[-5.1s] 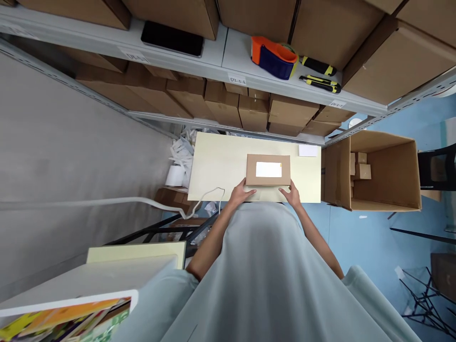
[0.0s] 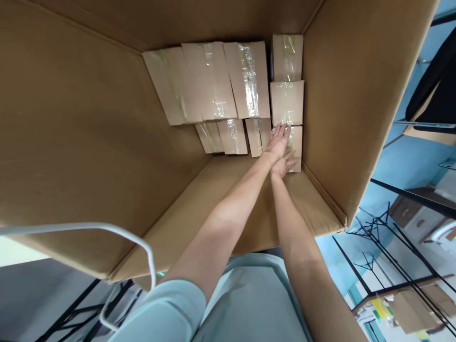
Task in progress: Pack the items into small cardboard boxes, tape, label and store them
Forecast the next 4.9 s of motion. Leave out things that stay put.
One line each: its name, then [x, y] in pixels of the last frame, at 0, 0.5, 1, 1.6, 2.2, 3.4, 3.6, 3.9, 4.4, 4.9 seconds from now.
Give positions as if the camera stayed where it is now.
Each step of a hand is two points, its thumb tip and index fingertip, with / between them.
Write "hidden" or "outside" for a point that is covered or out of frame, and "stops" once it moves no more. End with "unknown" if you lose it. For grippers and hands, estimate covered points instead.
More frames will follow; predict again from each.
left hand: [290, 145]/[291, 125] [275, 155]/[278, 144] [266, 161]/[263, 151] outside unknown
right hand: [276, 153]/[287, 145] [275, 151]/[282, 138] [271, 149]/[276, 149] outside outside unknown

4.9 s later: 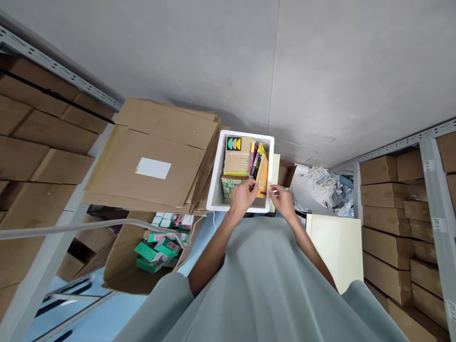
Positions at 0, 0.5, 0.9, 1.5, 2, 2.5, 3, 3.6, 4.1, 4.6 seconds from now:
orange booklet: [262, 175] [277, 190] [314, 256] outside outside outside outside outside [406, 333] [401, 336]
left hand: [258, 183]/[257, 187] [260, 200]/[262, 198] [303, 248]/[301, 243] outside/[352, 328] outside outside outside outside/[398, 331] [405, 324]/[392, 303] outside/[397, 339]
right hand: [269, 190]/[268, 187] [285, 204]/[282, 203] [316, 283]/[309, 271] outside outside outside outside outside outside outside

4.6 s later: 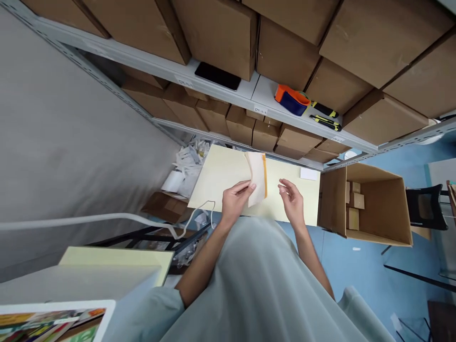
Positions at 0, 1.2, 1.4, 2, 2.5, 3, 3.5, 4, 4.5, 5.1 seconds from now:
orange booklet: [256, 178] [263, 175] [271, 178] [270, 185] [266, 183] [271, 189] [270, 189] [267, 187] [246, 182] [217, 164]
left hand: [256, 186]/[256, 183] [255, 186]/[255, 183] [267, 194]/[269, 190] [255, 185]/[255, 186] [271, 198]/[274, 197] [255, 188]/[254, 183] [253, 190]/[251, 186] [249, 186]/[249, 187] [226, 191]/[225, 176] [203, 169]/[204, 165]
right hand: [279, 187]/[279, 180] [278, 189]/[278, 180] [266, 191]/[266, 186] [281, 188]/[276, 184] [267, 190]/[266, 190] [282, 190]/[276, 188] [285, 191]/[283, 183] [281, 191]/[278, 199] [253, 191]/[252, 185] [222, 166]/[222, 168]

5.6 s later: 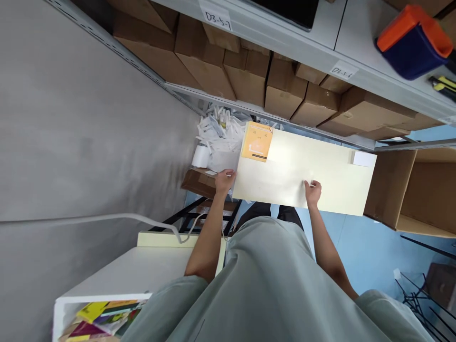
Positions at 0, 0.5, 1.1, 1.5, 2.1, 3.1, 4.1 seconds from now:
orange booklet: [257, 142] [257, 142] [257, 142] [257, 142] [257, 142] [258, 137] [344, 190]
translucent white foam wrapping sheet: [271, 181] [275, 186] [315, 186] [313, 189] [304, 178] [296, 185] [296, 185]
left hand: [235, 172]/[234, 171] [237, 182]/[237, 183] [287, 184]/[285, 185] [299, 188]/[298, 189] [298, 190]/[299, 188] [248, 144]/[245, 142] [336, 193]/[335, 192]
right hand: [305, 179]/[309, 180] [313, 190]/[313, 193] [366, 196]/[361, 198] [363, 193]/[361, 194] [342, 188]/[340, 184] [262, 173]/[258, 160] [355, 199]/[351, 198]

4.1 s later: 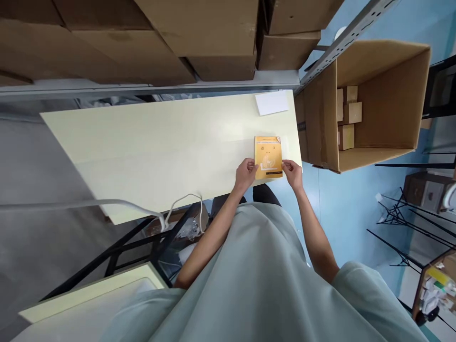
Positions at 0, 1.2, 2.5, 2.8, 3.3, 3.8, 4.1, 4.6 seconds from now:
orange booklet: [268, 157] [272, 157] [246, 159] [246, 159] [246, 159] [248, 161] [238, 164] [216, 170]
translucent white foam wrapping sheet: [214, 173] [219, 174] [222, 165] [223, 164] [227, 164] [235, 163] [233, 164] [222, 167]
left hand: [256, 165]/[255, 165] [260, 165]/[261, 167] [232, 161]/[236, 166] [229, 162]/[229, 162] [233, 163]/[235, 166] [232, 168]/[232, 162] [236, 168]/[234, 164] [203, 174]/[208, 176]
right hand: [281, 163]/[281, 162] [289, 157]/[288, 159] [261, 163]/[261, 159] [259, 163]/[259, 159] [259, 161]/[260, 156] [259, 159]/[260, 160] [245, 164]/[248, 164] [220, 174]/[222, 171]

